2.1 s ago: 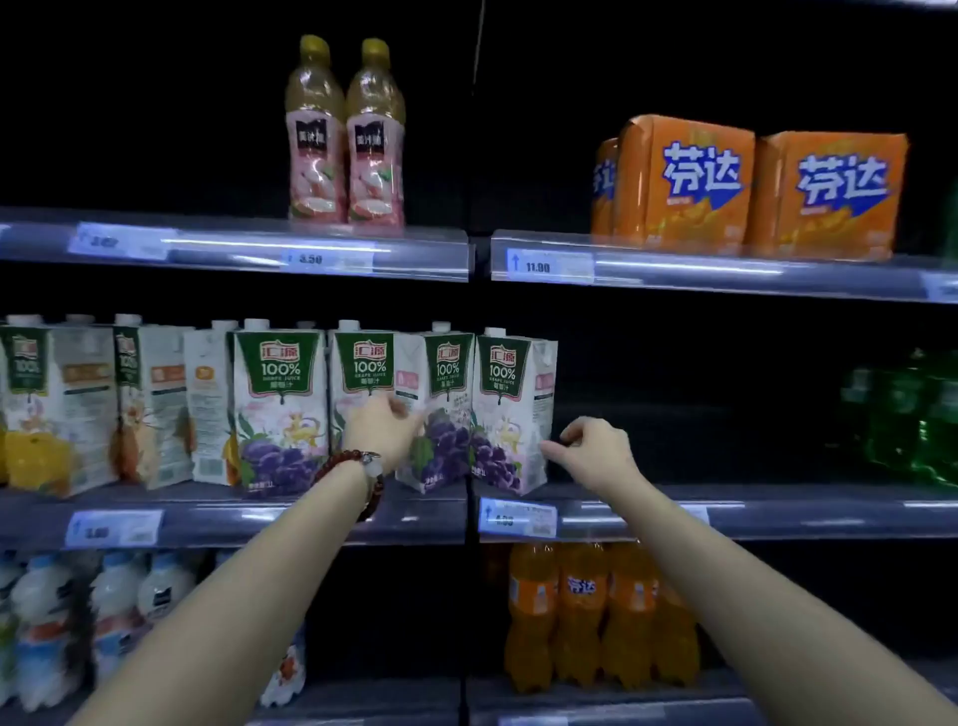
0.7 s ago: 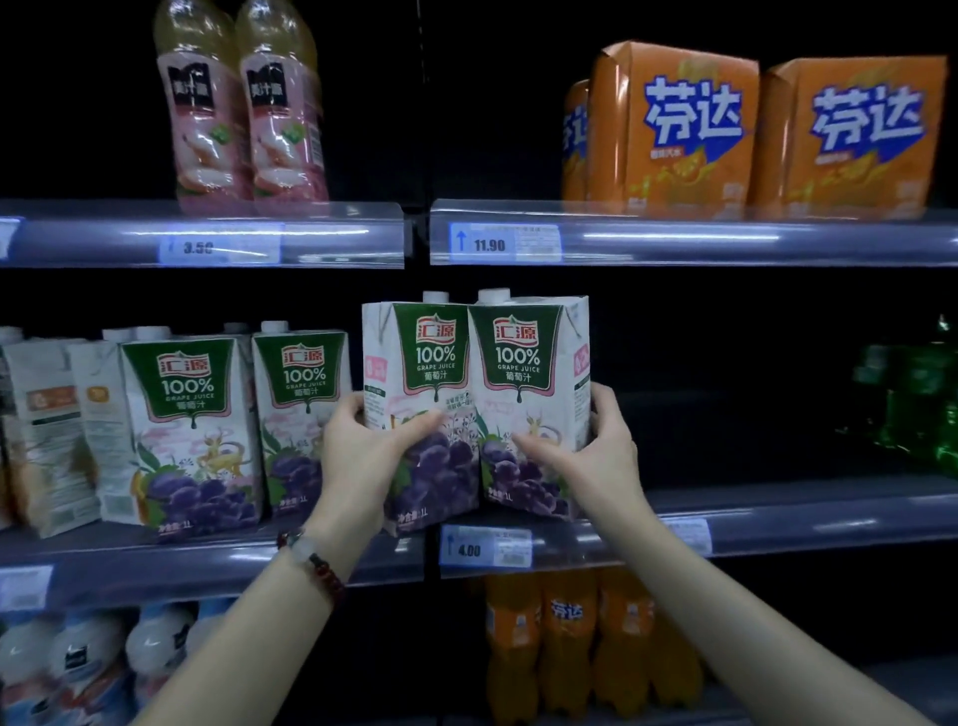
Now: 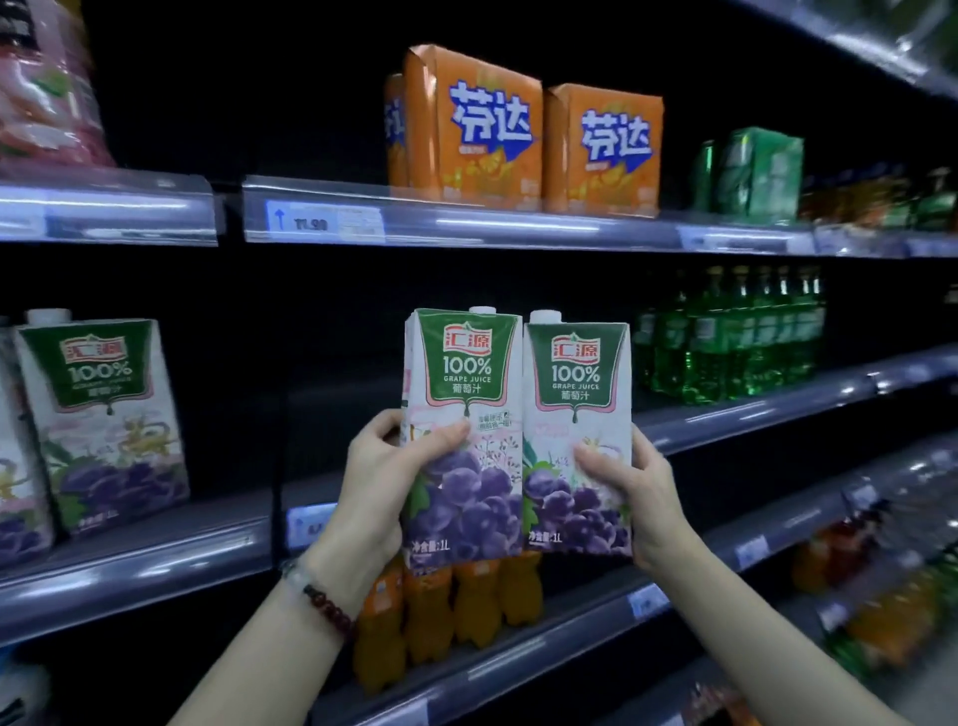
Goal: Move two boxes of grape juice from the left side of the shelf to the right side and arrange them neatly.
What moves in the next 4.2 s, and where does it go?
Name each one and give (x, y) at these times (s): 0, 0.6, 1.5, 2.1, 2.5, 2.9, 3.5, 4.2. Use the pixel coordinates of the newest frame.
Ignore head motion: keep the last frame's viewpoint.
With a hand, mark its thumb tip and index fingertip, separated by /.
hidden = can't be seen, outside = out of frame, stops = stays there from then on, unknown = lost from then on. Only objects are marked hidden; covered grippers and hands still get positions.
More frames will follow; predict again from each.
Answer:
grape juice carton: (463, 437) (767, 426) (909, 370) (921, 338) (893, 320) (885, 320) (879, 325) (887, 328)
grape juice carton: (578, 437) (869, 421) outside outside (932, 317) (919, 312) (901, 321) (921, 322)
left hand: (471, 436)/(444, 418) (783, 419)/(732, 412) (916, 364)/(887, 362) (927, 334)/(902, 334) (905, 314)/(869, 317) (896, 314)/(858, 316) (889, 322)/(856, 321) (892, 330)/(869, 323)
right hand: (572, 463)/(576, 429) (862, 434)/(843, 413) outside outside/(949, 332) (923, 324)/(902, 318) (907, 318)/(898, 310) (895, 329)/(866, 331) (911, 333)/(885, 328)

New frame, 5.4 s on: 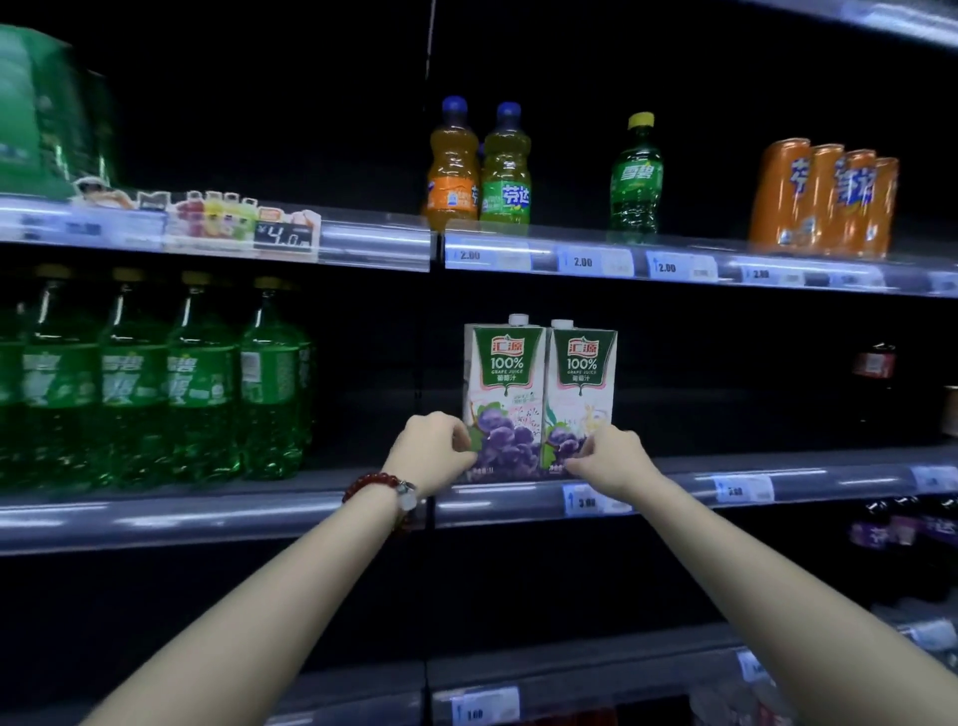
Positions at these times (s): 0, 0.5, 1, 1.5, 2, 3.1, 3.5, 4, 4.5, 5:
left hand: (470, 452)/(468, 448) (120, 564)/(118, 575) outside unknown
right hand: (570, 461)/(586, 469) (233, 576)/(254, 578) outside outside outside outside outside outside outside outside

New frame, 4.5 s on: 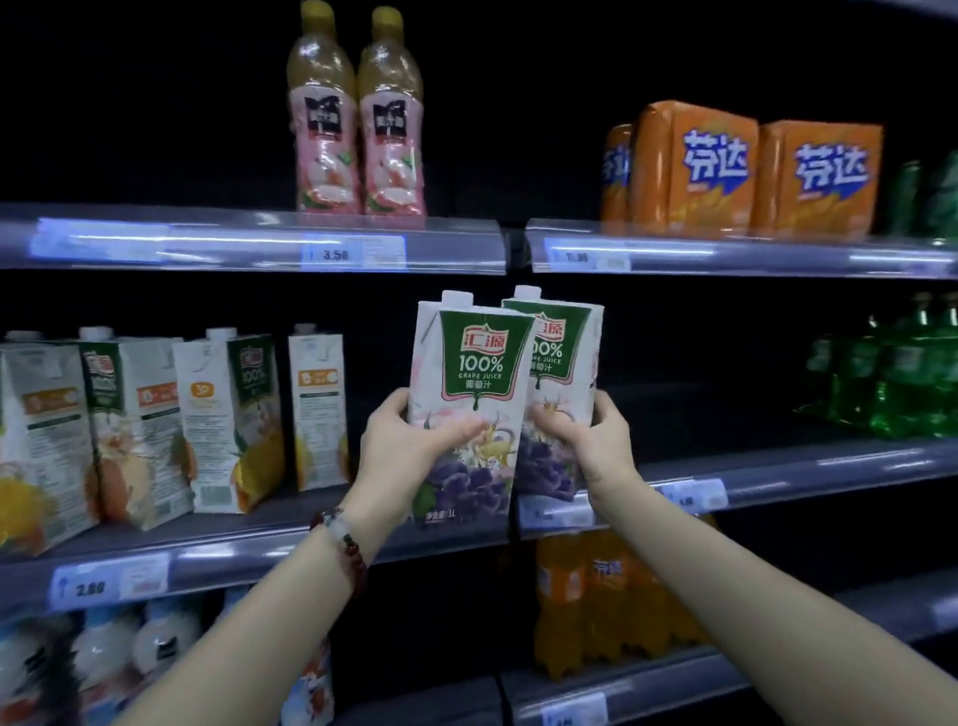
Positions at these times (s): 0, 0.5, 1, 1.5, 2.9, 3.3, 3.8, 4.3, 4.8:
grape juice carton: (469, 415) (752, 496) outside outside outside outside outside outside outside
grape juice carton: (557, 397) (855, 494) outside outside outside outside outside outside outside
left hand: (490, 432)/(453, 403) (770, 503)/(729, 483) outside outside outside outside outside outside outside
right hand: (527, 413)/(555, 396) (846, 509)/(847, 496) outside outside outside outside outside outside outside

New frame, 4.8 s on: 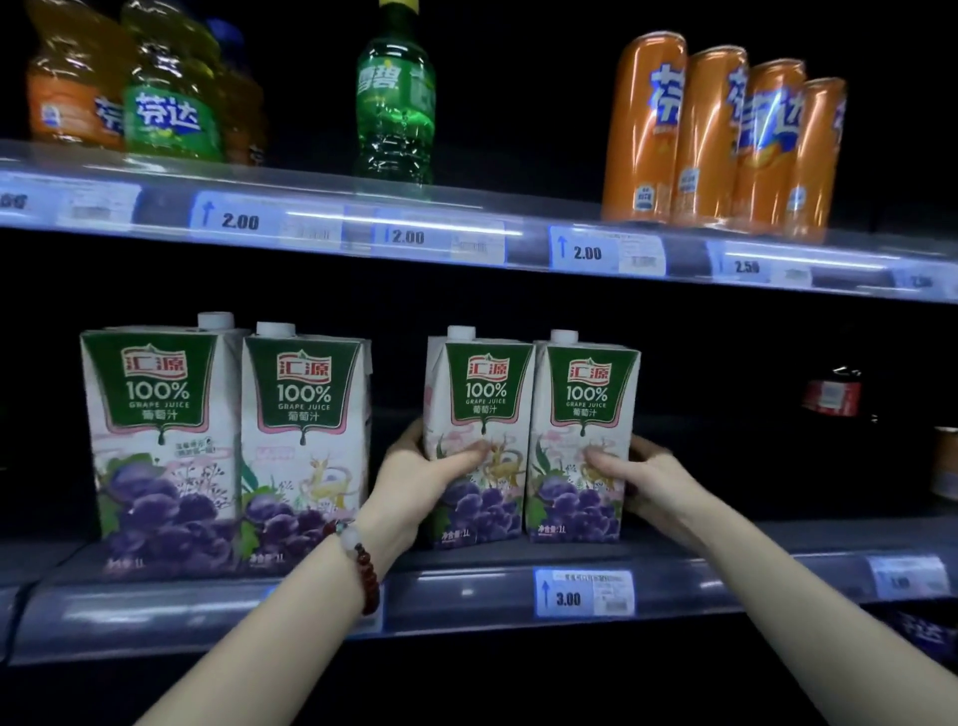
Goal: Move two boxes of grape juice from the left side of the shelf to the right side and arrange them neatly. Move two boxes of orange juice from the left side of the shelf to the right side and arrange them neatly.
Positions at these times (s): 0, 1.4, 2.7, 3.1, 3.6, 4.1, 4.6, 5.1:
left hand: (498, 457)/(463, 428) (415, 496)/(421, 457) outside unknown
right hand: (582, 462)/(580, 438) (569, 456)/(578, 467) outside unknown

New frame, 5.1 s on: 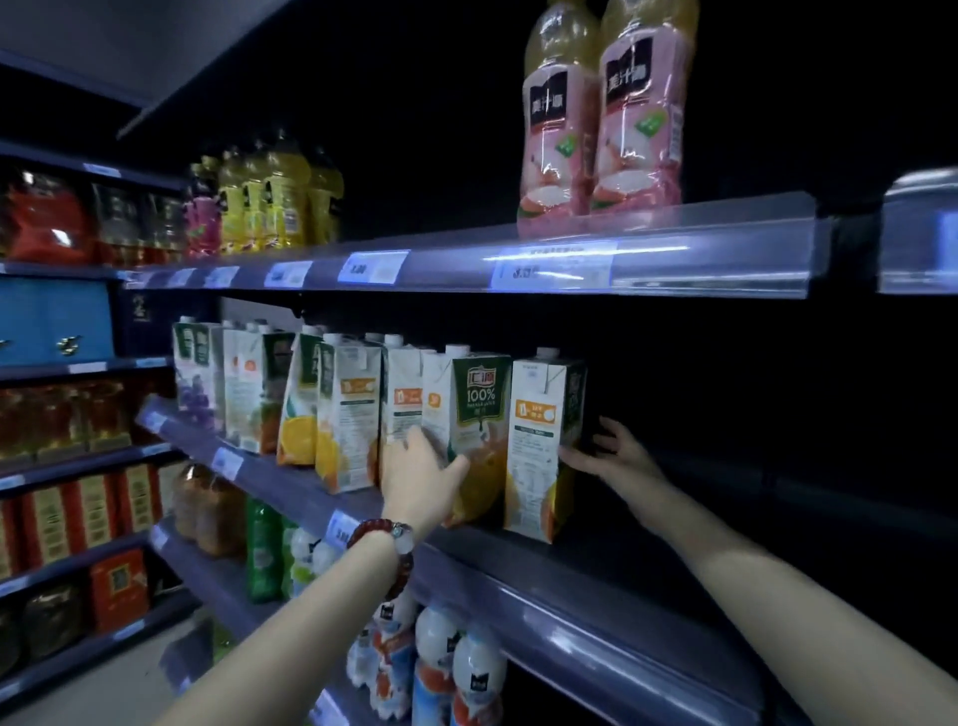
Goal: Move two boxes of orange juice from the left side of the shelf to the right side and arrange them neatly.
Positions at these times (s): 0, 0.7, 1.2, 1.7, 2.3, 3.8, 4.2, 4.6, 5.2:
orange juice carton: (464, 434) (460, 433) (476, 446) (477, 448) (523, 462) outside outside outside outside
orange juice carton: (543, 446) (539, 447) (578, 466) (582, 475) (656, 481) outside outside outside outside
left hand: (465, 451)/(433, 446) (491, 453)/(444, 432) (480, 473)/(461, 433) (490, 483)/(468, 432) (512, 505)/(519, 440) outside unknown
right hand: (552, 455)/(596, 419) (517, 457)/(529, 435) (528, 469)/(591, 440) (543, 488)/(603, 460) (624, 506)/(657, 464) unknown

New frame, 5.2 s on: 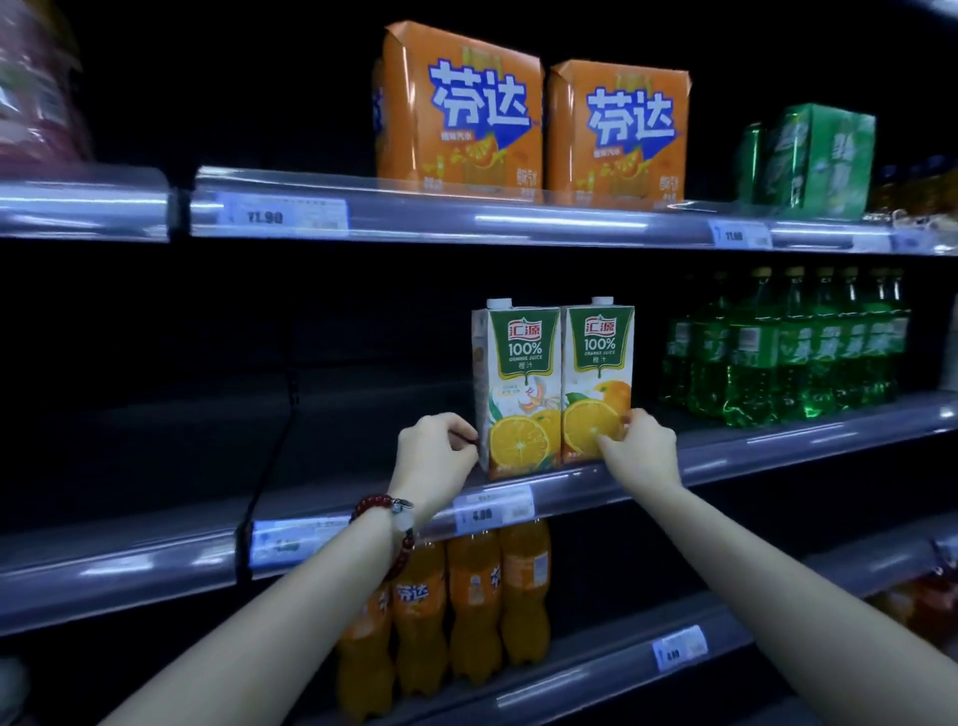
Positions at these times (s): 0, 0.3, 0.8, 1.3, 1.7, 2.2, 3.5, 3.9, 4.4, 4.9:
orange juice carton: (597, 382) (579, 388) stops
left hand: (462, 446)/(475, 439) (373, 482)/(387, 481) outside outside outside outside outside outside outside outside
right hand: (599, 433)/(617, 426) (481, 480)/(490, 491) (117, 530)/(98, 546) outside outside outside outside outside outside outside

